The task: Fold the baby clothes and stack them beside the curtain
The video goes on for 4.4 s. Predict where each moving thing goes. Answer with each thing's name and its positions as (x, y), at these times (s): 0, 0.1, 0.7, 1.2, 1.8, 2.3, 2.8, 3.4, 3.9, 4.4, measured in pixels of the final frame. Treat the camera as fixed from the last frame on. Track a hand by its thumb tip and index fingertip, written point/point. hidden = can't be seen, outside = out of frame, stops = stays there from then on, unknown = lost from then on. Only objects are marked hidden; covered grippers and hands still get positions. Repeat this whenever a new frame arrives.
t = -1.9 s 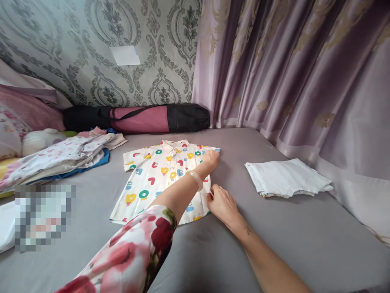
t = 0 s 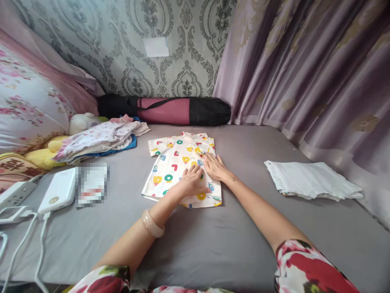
left hand: (209, 191)/(205, 173) (207, 187)/(202, 172) (198, 172)/(188, 159) (196, 174)/(186, 161) (193, 180)/(185, 162) (185, 180)/(177, 160) (184, 182)/(178, 161) stops
right hand: (204, 162)/(203, 156) (202, 156)/(201, 153) (193, 143)/(196, 137) (193, 143)/(194, 140) (197, 140)/(202, 135) (187, 143)/(188, 138) (180, 139)/(183, 135) (191, 145)/(194, 139) (199, 151)/(203, 146) (199, 177)/(203, 165)

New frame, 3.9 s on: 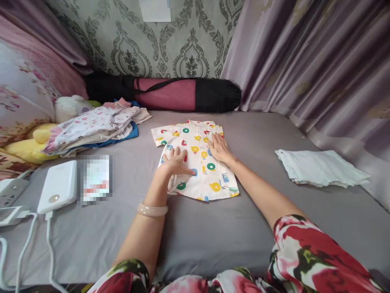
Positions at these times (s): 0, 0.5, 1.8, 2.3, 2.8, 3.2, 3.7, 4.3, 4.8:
left hand: (196, 174)/(188, 153) (197, 177)/(186, 153) (165, 160)/(163, 160) (164, 156)/(164, 158) (165, 158)/(164, 159) (174, 156)/(171, 156) (182, 152)/(184, 157) (193, 168)/(191, 155) (194, 172)/(192, 158)
right hand: (209, 141)/(212, 135) (212, 168)/(214, 156) (194, 136)/(198, 130) (156, 135)/(158, 137) (157, 140)/(156, 139) (186, 127)/(183, 121) (210, 138)/(211, 126) (188, 133)/(190, 126) (189, 134)/(191, 128)

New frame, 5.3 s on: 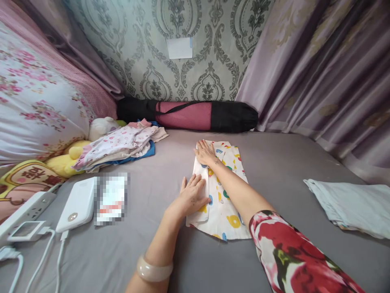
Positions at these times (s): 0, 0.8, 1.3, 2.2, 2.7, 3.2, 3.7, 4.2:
left hand: (210, 199)/(206, 182) (207, 191)/(202, 177) (204, 191)/(199, 176) (203, 192)/(199, 177) (203, 192)/(199, 177) (202, 192)/(199, 179) (181, 180)/(189, 173) (178, 182)/(188, 174)
right hand: (195, 149)/(198, 143) (199, 148)/(202, 142) (209, 145)/(215, 142) (221, 147)/(226, 144) (211, 155)/(214, 149) (205, 157)/(207, 150) (195, 163)/(197, 154) (188, 173)/(192, 163)

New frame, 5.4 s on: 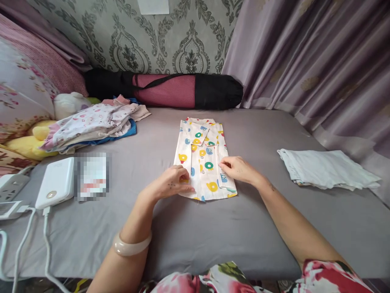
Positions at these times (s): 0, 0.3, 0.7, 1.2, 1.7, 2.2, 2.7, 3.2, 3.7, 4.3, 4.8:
white baby shirt with colorful letter print: (203, 158) (203, 158) (203, 155) (203, 148) stops
left hand: (194, 189)/(188, 184) (187, 196)/(190, 186) (184, 181)/(187, 182) (187, 167)/(186, 163) (181, 162)/(182, 156) (178, 161)/(179, 151) (200, 166)/(199, 152) (200, 168)/(198, 156) (199, 167)/(196, 155) (195, 162)/(190, 150) (195, 163)/(190, 151)
right hand: (221, 164)/(223, 170) (220, 187)/(222, 186) (229, 196)/(220, 188) (228, 172)/(237, 175) (229, 165)/(235, 171) (232, 163)/(234, 168) (203, 172)/(199, 155) (207, 171)/(200, 158) (207, 169)/(201, 157) (214, 163)/(210, 150) (215, 163)/(211, 151)

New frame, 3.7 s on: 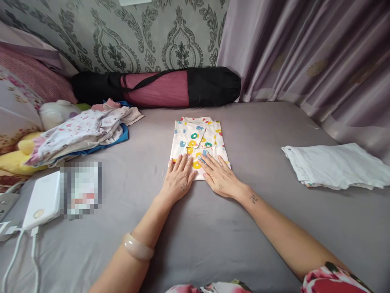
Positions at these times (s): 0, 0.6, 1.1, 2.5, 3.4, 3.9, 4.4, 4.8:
white baby shirt with colorful letter print: (199, 149) (199, 149) (199, 149) (198, 147) (200, 147) (202, 170) (203, 157) (203, 152)
left hand: (195, 172)/(192, 158) (190, 167)/(184, 154) (190, 168)/(185, 155) (199, 177)/(199, 173) (167, 175)/(181, 163) (168, 199)/(176, 198) (175, 153)/(176, 156) (177, 142)/(180, 144)
right hand: (204, 174)/(197, 161) (211, 167)/(206, 152) (212, 167)/(208, 153) (203, 177)/(199, 165) (237, 170)/(218, 161) (241, 193)/(243, 201) (227, 155)/(224, 157) (226, 145)/(225, 147)

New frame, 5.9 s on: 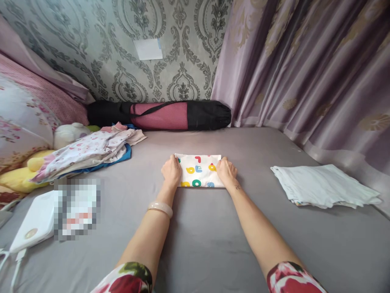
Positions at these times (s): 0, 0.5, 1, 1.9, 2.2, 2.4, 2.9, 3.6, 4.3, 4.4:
left hand: (176, 158)/(176, 161) (176, 157)/(173, 158) (198, 165)/(197, 157) (189, 162)/(185, 156) (189, 164)/(185, 156) (187, 166)/(185, 157) (198, 170)/(195, 165) (184, 167)/(184, 161) stops
right hand: (221, 162)/(222, 163) (220, 162)/(222, 162) (201, 167)/(198, 157) (208, 165)/(212, 156) (212, 166)/(214, 158) (214, 166)/(216, 158) (202, 171)/(203, 161) (208, 170)/(212, 160) unknown

